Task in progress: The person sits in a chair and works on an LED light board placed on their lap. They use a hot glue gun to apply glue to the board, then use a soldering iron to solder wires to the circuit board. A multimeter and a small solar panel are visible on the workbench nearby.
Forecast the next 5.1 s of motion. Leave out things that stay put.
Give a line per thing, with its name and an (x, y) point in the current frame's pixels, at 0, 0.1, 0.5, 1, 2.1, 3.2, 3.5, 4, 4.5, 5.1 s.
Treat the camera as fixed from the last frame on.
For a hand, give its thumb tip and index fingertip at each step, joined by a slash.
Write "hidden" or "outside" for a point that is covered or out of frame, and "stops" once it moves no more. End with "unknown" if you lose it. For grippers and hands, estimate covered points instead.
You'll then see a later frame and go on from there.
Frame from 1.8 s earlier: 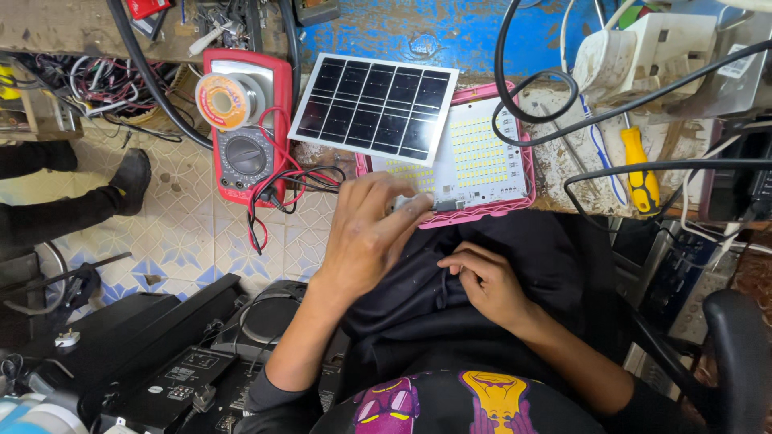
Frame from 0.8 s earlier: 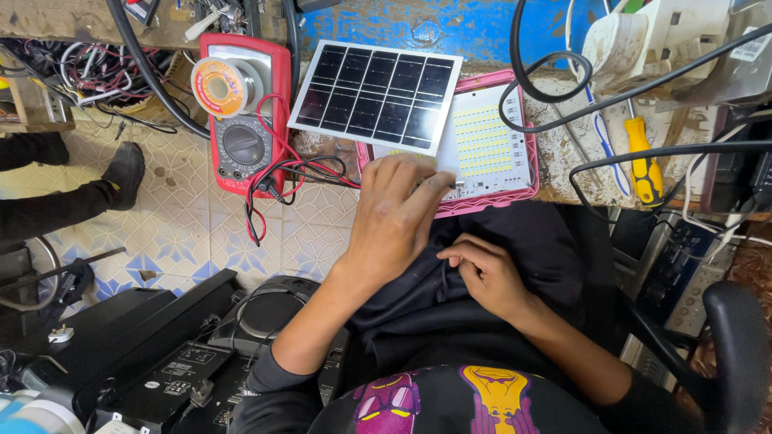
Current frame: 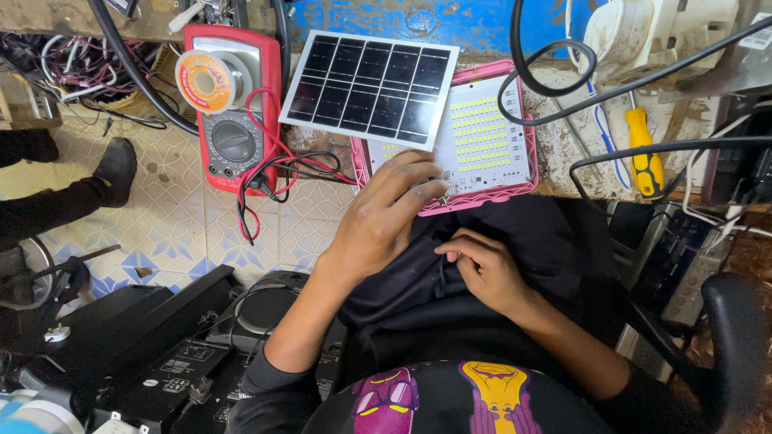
small metal component with thin wire lead: hidden hidden hidden hidden hidden hidden hidden (299, 226) (344, 268) hidden
left hand: (426, 192)/(452, 185) (424, 193)/(450, 184) (435, 205)/(447, 185) (441, 209)/(444, 193) (459, 213)/(457, 182) (215, 5)/(194, 14) (126, 5)/(128, 15) (294, 240)/(273, 214) (354, 275)/(348, 229) (337, 265)/(366, 244)
right hand: (462, 249)/(435, 252) (462, 249)/(435, 251) (461, 250)/(434, 251) (461, 250)/(433, 252) (460, 250)/(434, 253) (465, 257)/(441, 261) (463, 257)/(440, 263) (436, 290)/(414, 285) (377, 274)/(369, 276) (389, 257)/(387, 256)

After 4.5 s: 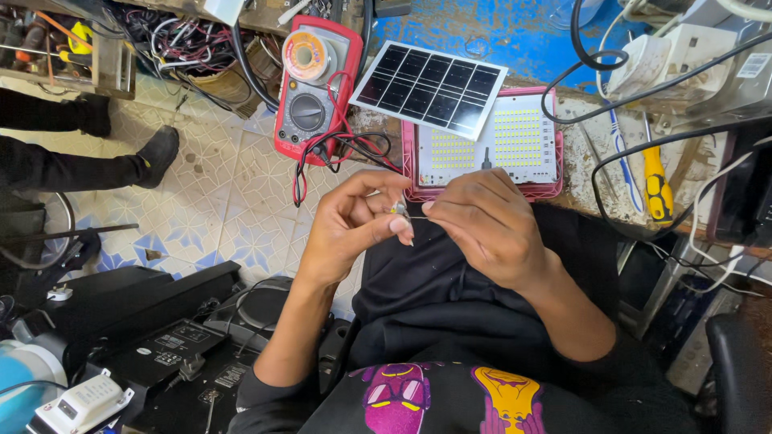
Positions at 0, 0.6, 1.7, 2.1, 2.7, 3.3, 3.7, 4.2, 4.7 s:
solder spool with orange label: (308, 55) (308, 55) (399, 161) (543, 202) (567, 165) (561, 159) stops
left hand: (403, 223)/(404, 185) (391, 211)/(415, 203) (409, 199)/(395, 127) (548, 244)/(559, 180) (583, 196)/(576, 142) (561, 187)/(554, 129) (533, 169)/(522, 138) (464, 183)/(458, 167) (475, 189)/(474, 171)
right hand: (432, 210)/(425, 211) (440, 206)/(437, 207) (518, 272)/(522, 248) (542, 263)/(572, 228) (562, 202)/(580, 193) (560, 189)/(575, 176) (556, 191)/(572, 178) (570, 195)/(577, 181) (580, 198)/(595, 177)

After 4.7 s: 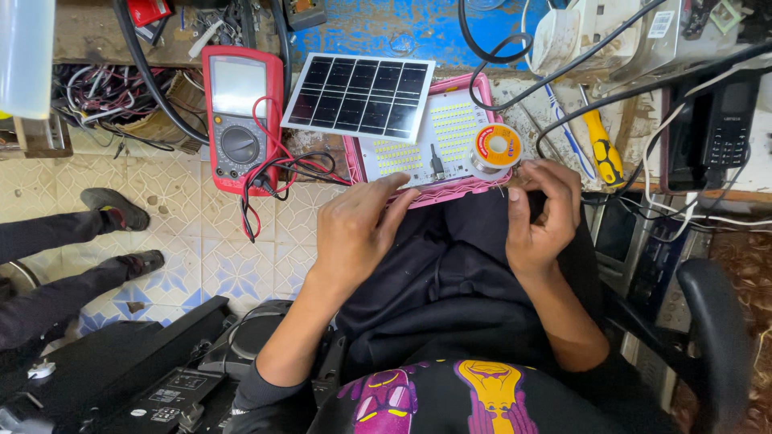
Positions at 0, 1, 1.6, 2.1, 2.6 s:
solder spool with orange label: (496, 147) (472, 154) (458, 147) stops
left hand: (415, 196)/(410, 178) (393, 198)/(394, 183) (400, 202)/(395, 185) (395, 202)/(395, 183) (404, 229)/(419, 214)
right hand: (519, 186)/(529, 162) (478, 176)/(509, 139) (479, 177)/(500, 144) (487, 177)/(504, 148) (458, 236)/(458, 213)

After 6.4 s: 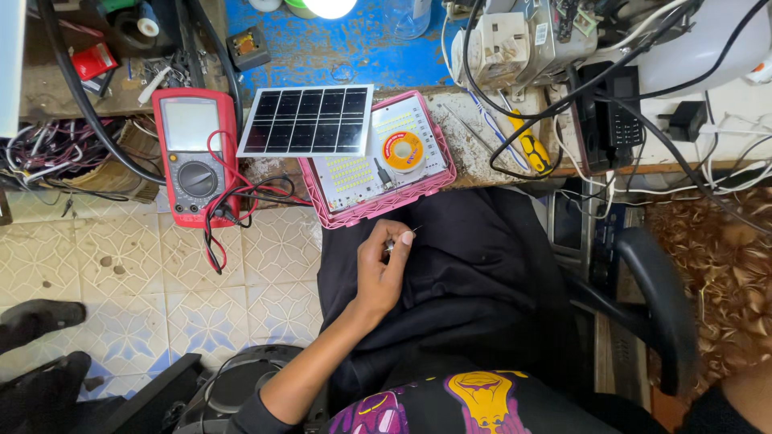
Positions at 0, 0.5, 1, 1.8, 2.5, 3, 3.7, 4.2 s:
small metal component with thin wire lead: (390, 245) (385, 235) (369, 231) (366, 224) (368, 227) hidden hidden hidden
soldering iron: hidden (655, 258) (503, 222) (493, 217) (526, 235) (502, 220) (494, 219) (495, 218)
left hand: (407, 234)/(412, 237) (399, 219)/(404, 226) (386, 212)/(388, 219) (380, 207)/(386, 204) (381, 211)/(389, 214) (389, 213)/(389, 203) (385, 209)/(391, 201) (383, 208)/(390, 198)

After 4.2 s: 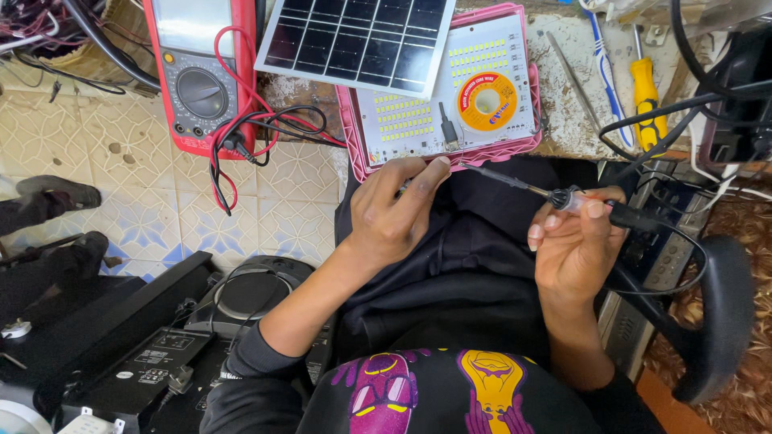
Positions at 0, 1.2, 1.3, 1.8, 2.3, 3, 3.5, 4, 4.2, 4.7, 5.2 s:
soldering iron: (563, 198) (568, 202) (568, 204) (570, 207) (570, 206) (571, 208) outside outside outside (763, 322) (739, 320)
left hand: (435, 173)/(448, 163) (442, 183)/(454, 174) (444, 186)/(454, 176) (445, 187)/(456, 178) (444, 188)/(455, 179) (444, 190)/(455, 181) (437, 203)/(443, 192) (443, 211)/(450, 198) (442, 210)/(449, 195) (417, 187)/(431, 161) (435, 157)/(453, 126)
right hand: (597, 206)/(590, 199) (615, 207)/(597, 202) (618, 209)/(596, 205) (626, 215)/(595, 208) (630, 213)/(595, 205) (630, 214)/(597, 205) outside outside outside (723, 406)/(764, 365) (712, 409)/(744, 363)

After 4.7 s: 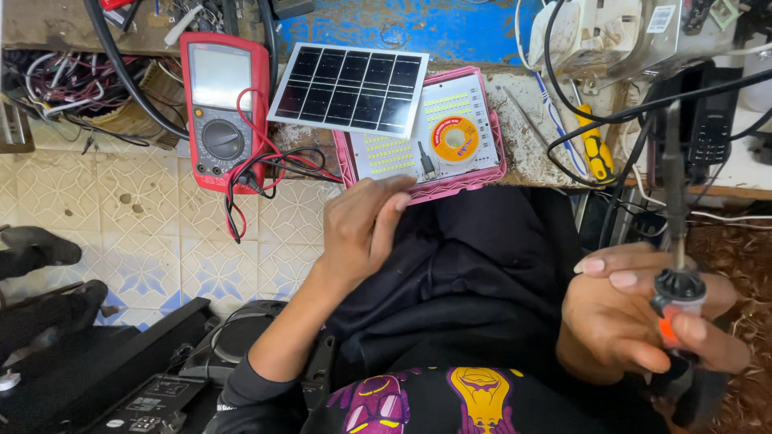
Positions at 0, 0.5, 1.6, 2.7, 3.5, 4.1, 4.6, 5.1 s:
small black USB plug: (426, 163) (428, 162) hidden (402, 164) (399, 171) stops
small metal component with thin wire lead: hidden hidden hidden hidden (362, 214) (387, 261) (400, 262) (402, 252)
soldering iron: (679, 287) (666, 291) (647, 289) (607, 274) (548, 270) (465, 241) (474, 237) (491, 228)
left hand: (400, 201)/(412, 182) (417, 182)/(430, 157) (399, 186)/(404, 172) (395, 187)/(410, 182) (390, 198)/(405, 193) (406, 250)/(406, 241) (425, 254)/(431, 249) (435, 243)/(438, 243)
right hand: (661, 363)/(687, 323) (656, 369)/(676, 327) (642, 367)/(658, 328) (610, 340)/(617, 301) (548, 324)/(558, 300) (440, 275)/(446, 275) (454, 266)/(459, 272) (466, 263)/(468, 252)

